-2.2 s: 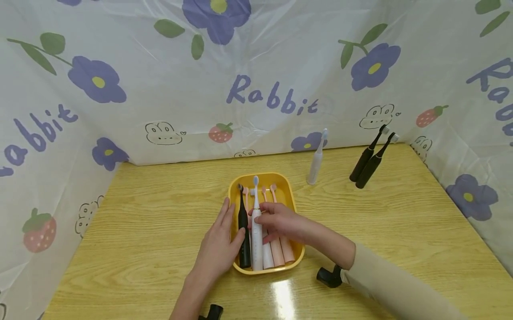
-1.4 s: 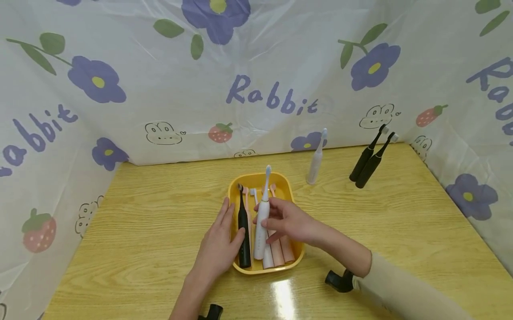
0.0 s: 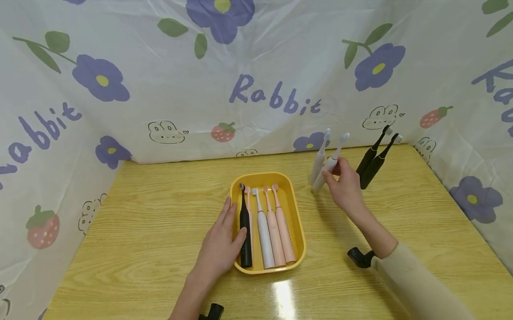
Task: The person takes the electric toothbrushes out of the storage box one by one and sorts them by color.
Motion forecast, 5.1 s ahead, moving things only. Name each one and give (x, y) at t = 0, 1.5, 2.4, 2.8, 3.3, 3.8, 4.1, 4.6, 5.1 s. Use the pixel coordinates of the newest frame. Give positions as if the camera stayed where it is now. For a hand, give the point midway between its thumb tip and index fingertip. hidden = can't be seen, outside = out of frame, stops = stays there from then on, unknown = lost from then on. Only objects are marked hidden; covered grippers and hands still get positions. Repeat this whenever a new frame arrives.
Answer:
right hand: (318, 165) (313, 167) (285, 177) (267, 190) (263, 191) (259, 193) (254, 203) (258, 206) (264, 227)

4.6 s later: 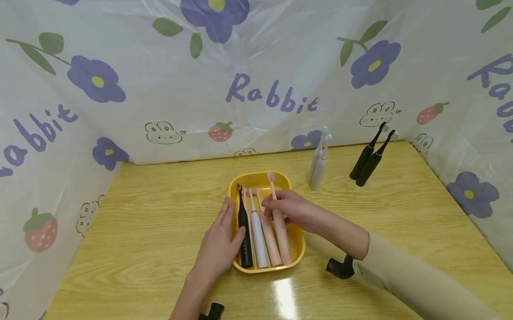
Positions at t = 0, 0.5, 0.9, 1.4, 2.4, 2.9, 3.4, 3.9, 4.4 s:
pink electric toothbrush: (279, 222) (277, 224) (283, 225) (310, 197) (377, 190) (374, 197) stops
right hand: (256, 205) (263, 225) (268, 224) (292, 196) (358, 186) (355, 192) (354, 195) (359, 187) (396, 173)

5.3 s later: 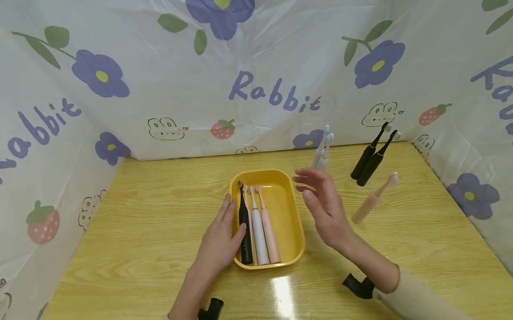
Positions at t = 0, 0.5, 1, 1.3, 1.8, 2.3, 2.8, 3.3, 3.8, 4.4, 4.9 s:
pink electric toothbrush: (268, 227) (268, 227) (268, 227) (270, 226) (269, 224) (277, 222) (295, 212) (373, 213) (397, 216) (385, 212) (383, 206)
right hand: (294, 181) (255, 186) (254, 196) (249, 198) (246, 209) (259, 222) (277, 213) (349, 208) (374, 210) (367, 207) (365, 202)

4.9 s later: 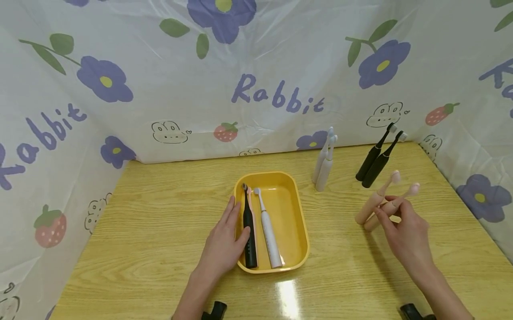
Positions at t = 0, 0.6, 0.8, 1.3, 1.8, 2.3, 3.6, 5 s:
white electric toothbrush: (268, 230) (268, 230) (268, 230) (268, 230) (268, 230) (263, 230) (263, 223) (332, 174)
right hand: (371, 204) (369, 209) (368, 212) (383, 218) (287, 219) (258, 213) (254, 220) (321, 175)

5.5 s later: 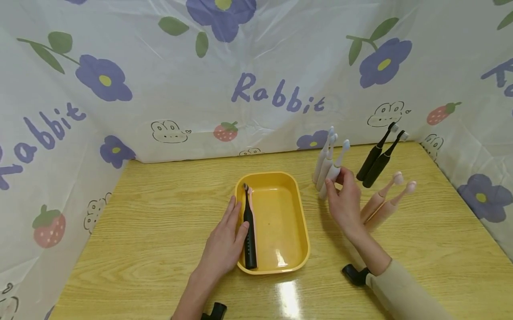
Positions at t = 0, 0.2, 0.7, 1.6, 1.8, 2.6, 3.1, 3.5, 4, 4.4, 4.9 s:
black electric toothbrush: (249, 229) (249, 229) (249, 229) (249, 229) (249, 229) (249, 229) (249, 228) (252, 228) (256, 223) (266, 206) (275, 196)
right hand: (323, 172) (323, 172) (323, 173) (327, 173) (320, 174) (252, 213) (250, 213) (242, 224) (248, 220) (258, 205) (265, 195)

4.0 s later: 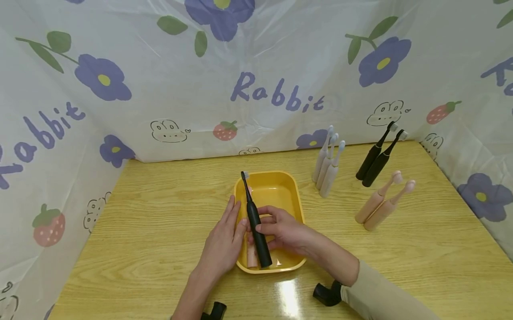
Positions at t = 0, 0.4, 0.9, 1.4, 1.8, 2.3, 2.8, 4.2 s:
black electric toothbrush: (255, 222) (265, 205) (274, 195) (284, 181) (300, 169) (313, 161) (334, 144) (419, 110)
right hand: (247, 219) (257, 205) (264, 195) (274, 183) (289, 173) (301, 168) (320, 155) (398, 122)

